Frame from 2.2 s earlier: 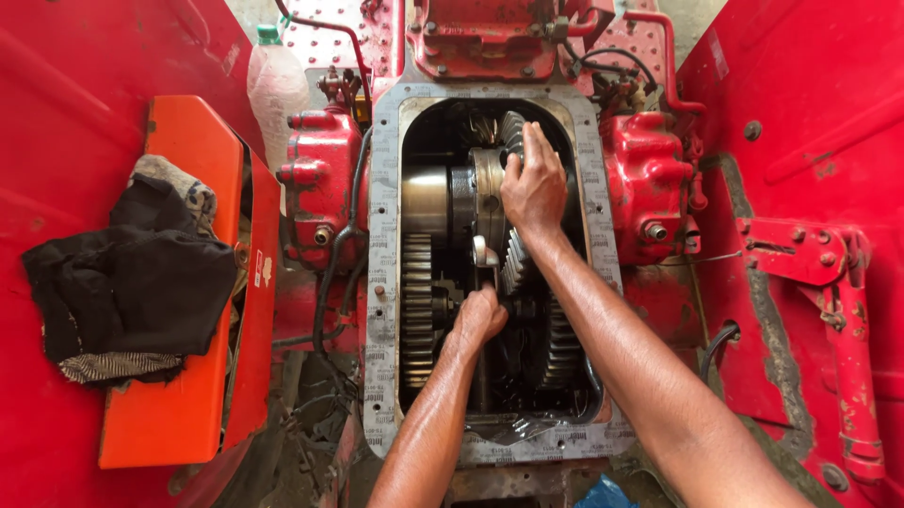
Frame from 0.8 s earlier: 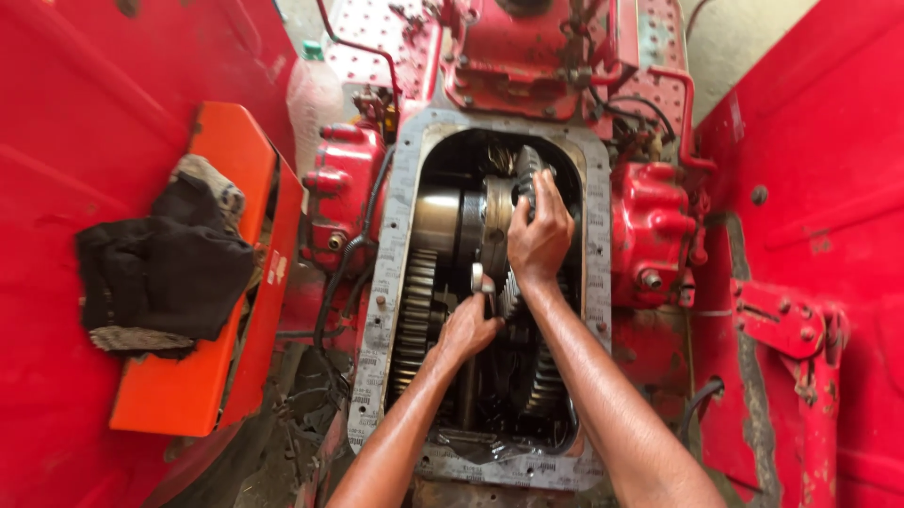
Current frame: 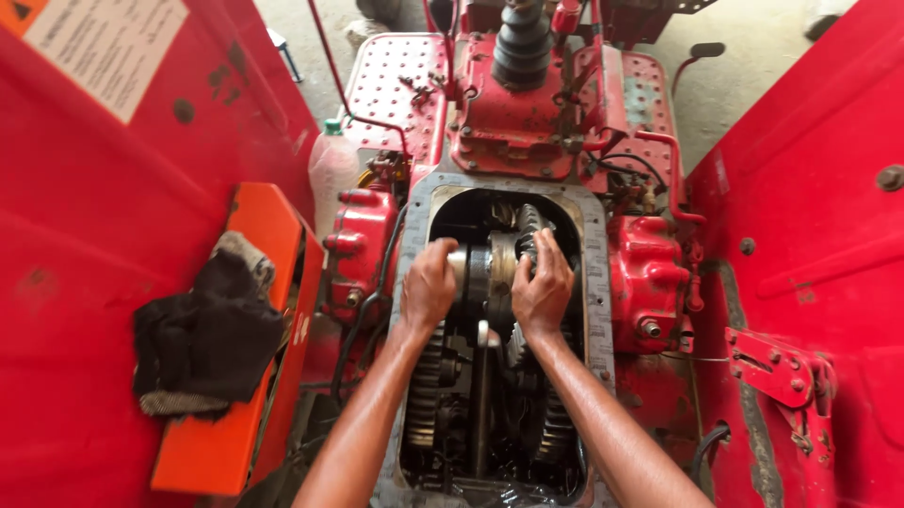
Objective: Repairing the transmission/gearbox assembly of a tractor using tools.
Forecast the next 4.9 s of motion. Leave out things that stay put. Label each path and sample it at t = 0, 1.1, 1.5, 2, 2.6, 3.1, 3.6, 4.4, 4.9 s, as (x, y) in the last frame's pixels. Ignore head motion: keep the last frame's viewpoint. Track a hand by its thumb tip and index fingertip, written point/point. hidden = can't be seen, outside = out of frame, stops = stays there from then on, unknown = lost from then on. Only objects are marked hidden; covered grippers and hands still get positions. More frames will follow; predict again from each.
large bevel ring gear: (527, 285) (528, 250) (524, 258) (525, 267) (521, 280) (520, 285) (519, 293) stops
left hand: (444, 255)/(451, 245) (462, 22)/outside (455, 73)/(458, 12) (473, 85)/(461, 56) (511, 273)/(512, 260) (500, 289)/(506, 275) (497, 294)/(492, 276) (498, 301)/(503, 272) (500, 301)/(506, 266)
right hand: (527, 258)/(539, 232) (530, 231)/(539, 220) (525, 239)/(535, 228) (528, 237)/(537, 227) (526, 237)/(534, 227) (524, 242)/(540, 225) (520, 249)/(540, 228) stops

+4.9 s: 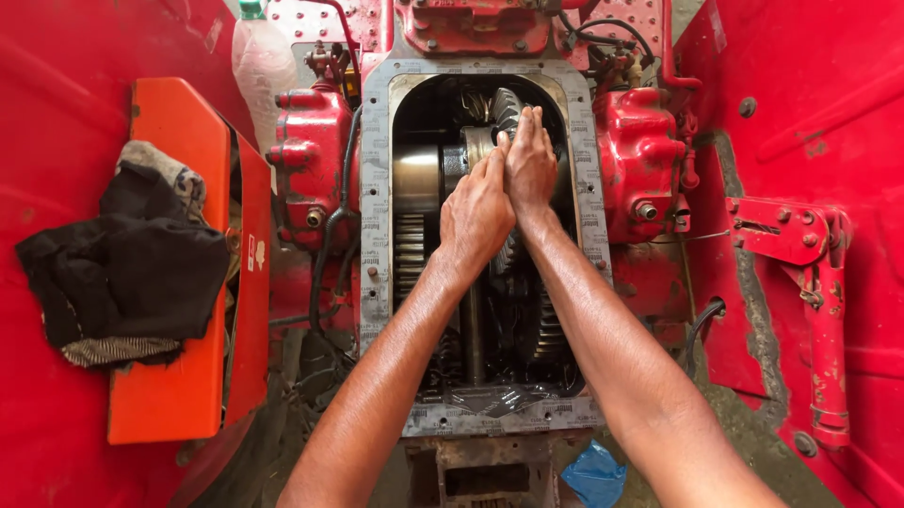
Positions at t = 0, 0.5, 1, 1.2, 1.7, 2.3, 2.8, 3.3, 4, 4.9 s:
left hand: (491, 188)/(494, 148) (494, 176)/(491, 148) (498, 167)/(496, 145) (495, 169)/(490, 134) (493, 165)/(486, 126) (490, 166)/(481, 124) (488, 161)/(477, 123) (491, 158)/(475, 129) (494, 149)/(479, 131) (498, 147)/(480, 130)
right hand: (500, 133)/(530, 107) (502, 125)/(533, 102) (501, 138)/(533, 111) (496, 125)/(528, 105) (497, 127)/(529, 107) (499, 123)/(528, 106) (493, 116)/(521, 92) (500, 128)/(530, 99) (493, 135)/(525, 106) (495, 145)/(523, 113)

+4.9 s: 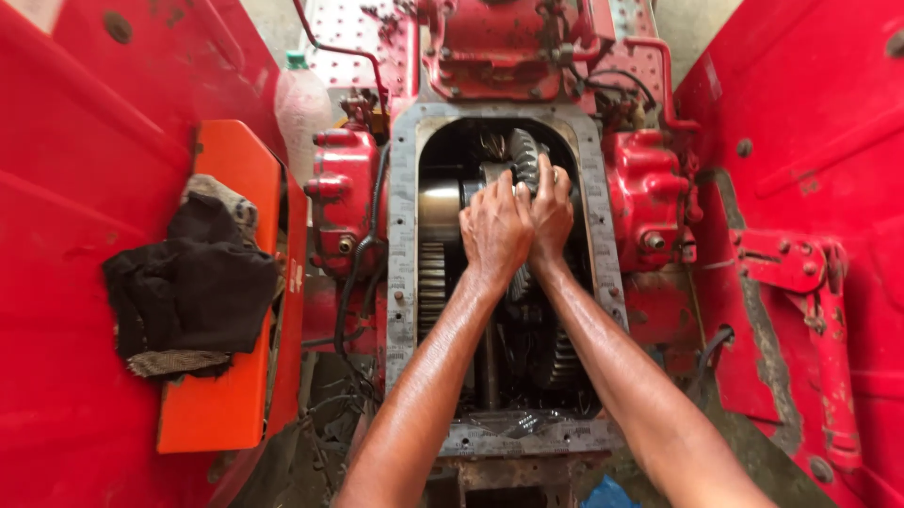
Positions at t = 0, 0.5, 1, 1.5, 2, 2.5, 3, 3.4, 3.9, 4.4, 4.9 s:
large bevel ring gear: (524, 214) (520, 220) (526, 217) (527, 219) (523, 213) (517, 218) (516, 213) (514, 220) (515, 220) (512, 226) (510, 229)
left hand: (520, 190)/(503, 175) (517, 199)/(502, 181) (515, 202)/(503, 179) (509, 197)/(501, 181) (504, 191)/(493, 171) (500, 189)/(490, 171) (497, 178)/(486, 161) (492, 178)/(483, 168) (488, 177)/(479, 173) (482, 172)/(473, 164) (481, 174)/(469, 162)
right hand: (516, 188)/(541, 159) (516, 197)/(543, 165) (518, 212)/(548, 183) (517, 150)/(540, 140) (515, 158)/(538, 133) (512, 170)/(534, 145) (514, 168)/(537, 144) (509, 171)/(532, 145) (505, 180)/(531, 151) (507, 192)/(534, 163) (503, 194)/(531, 164)

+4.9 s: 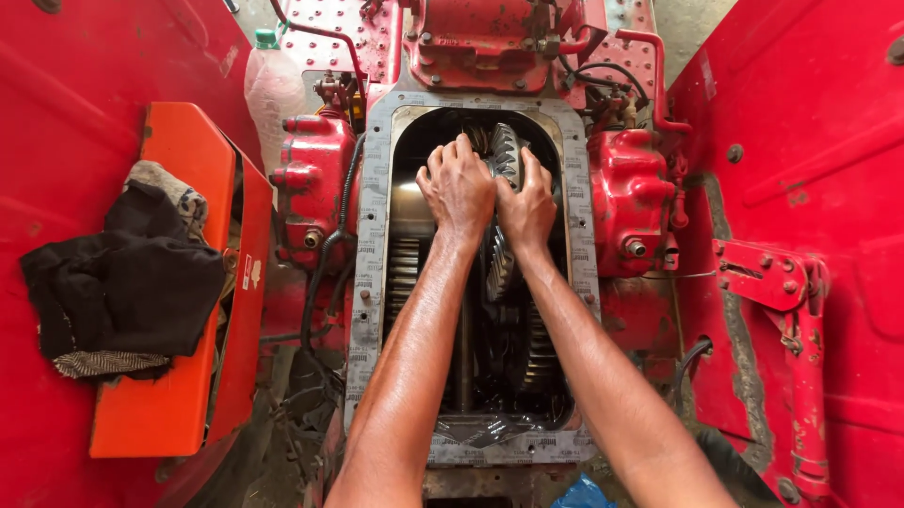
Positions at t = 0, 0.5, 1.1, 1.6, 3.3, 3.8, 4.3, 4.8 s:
large bevel ring gear: (503, 212) (501, 211) (503, 213) (508, 216) (532, 246) stops
black rag: (124, 286) (124, 286) (124, 286) (124, 286) outside outside outside outside
left hand: (476, 155)/(464, 141) (472, 154)/(463, 146) (473, 154)/(468, 141) (489, 189)/(472, 165) outside outside outside outside
right hand: (497, 177)/(528, 147) (498, 188)/(527, 158) (495, 186)/(525, 159) (502, 193)/(532, 169) outside/(477, 470) outside outside outside

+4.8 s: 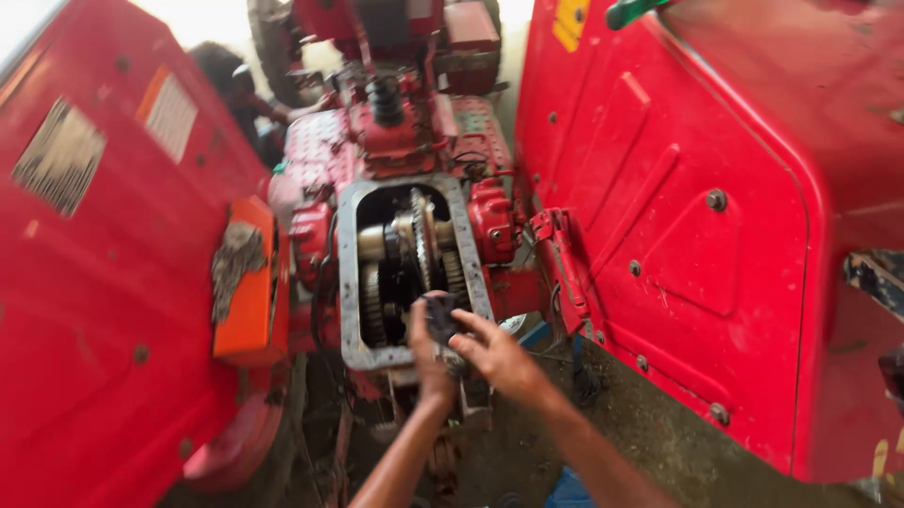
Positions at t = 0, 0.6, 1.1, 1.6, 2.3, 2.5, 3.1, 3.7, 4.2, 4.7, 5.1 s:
black rag: (442, 319) (406, 320) (396, 359) (396, 404) (376, 384) stops
green-handled screwdriver: (643, 6) (660, 24) (508, 256) (408, 354) (419, 354) (420, 360) (398, 353) (411, 328) (432, 320) (429, 308) (429, 311)
left hand: (437, 323)/(429, 298) (381, 263)/(387, 285) (382, 312)/(388, 314) (401, 351)/(405, 360) (405, 350)/(404, 349) (389, 349)/(395, 339) (367, 326)/(370, 323) (372, 319)/(378, 303) (374, 318)/(378, 307) (379, 321)/(376, 318) (380, 321)/(376, 316)
right hand: (472, 322)/(473, 300) (637, 12)/(615, 35) (460, 281)/(460, 274) (387, 387)/(394, 386) (398, 374)/(404, 372) (396, 377)/(404, 374) (363, 365)/(388, 359) (384, 335)/(407, 328) (413, 319)/(428, 313) (410, 304)/(428, 299) (414, 307)/(429, 303)

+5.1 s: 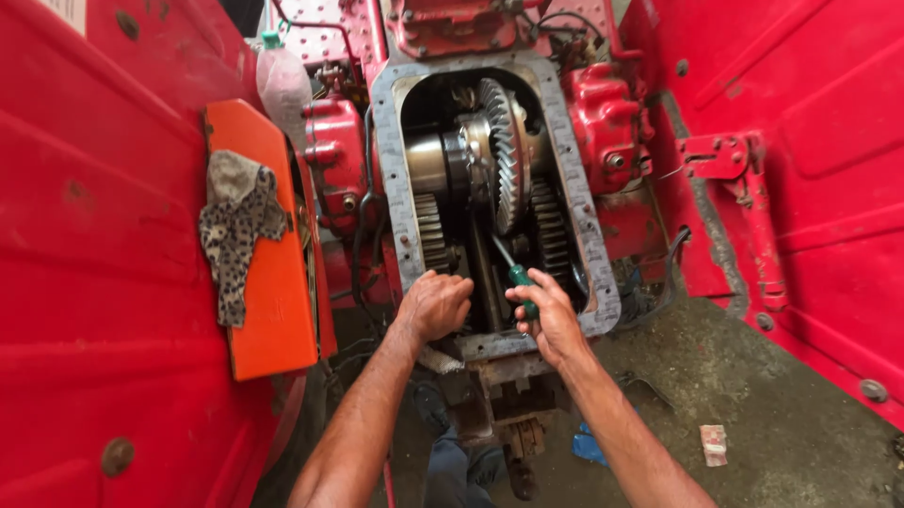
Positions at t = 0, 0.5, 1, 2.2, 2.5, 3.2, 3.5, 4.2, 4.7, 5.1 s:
green-handled screwdriver: (510, 261) (503, 274) (515, 270) (517, 280) stops
right hand: (521, 290)/(529, 270) (511, 304)/(521, 282) (535, 298)/(532, 279) (517, 321)/(524, 299) (515, 316)/(520, 299) (514, 313)/(525, 293) (517, 308)/(533, 295) (518, 310)/(527, 292) stops

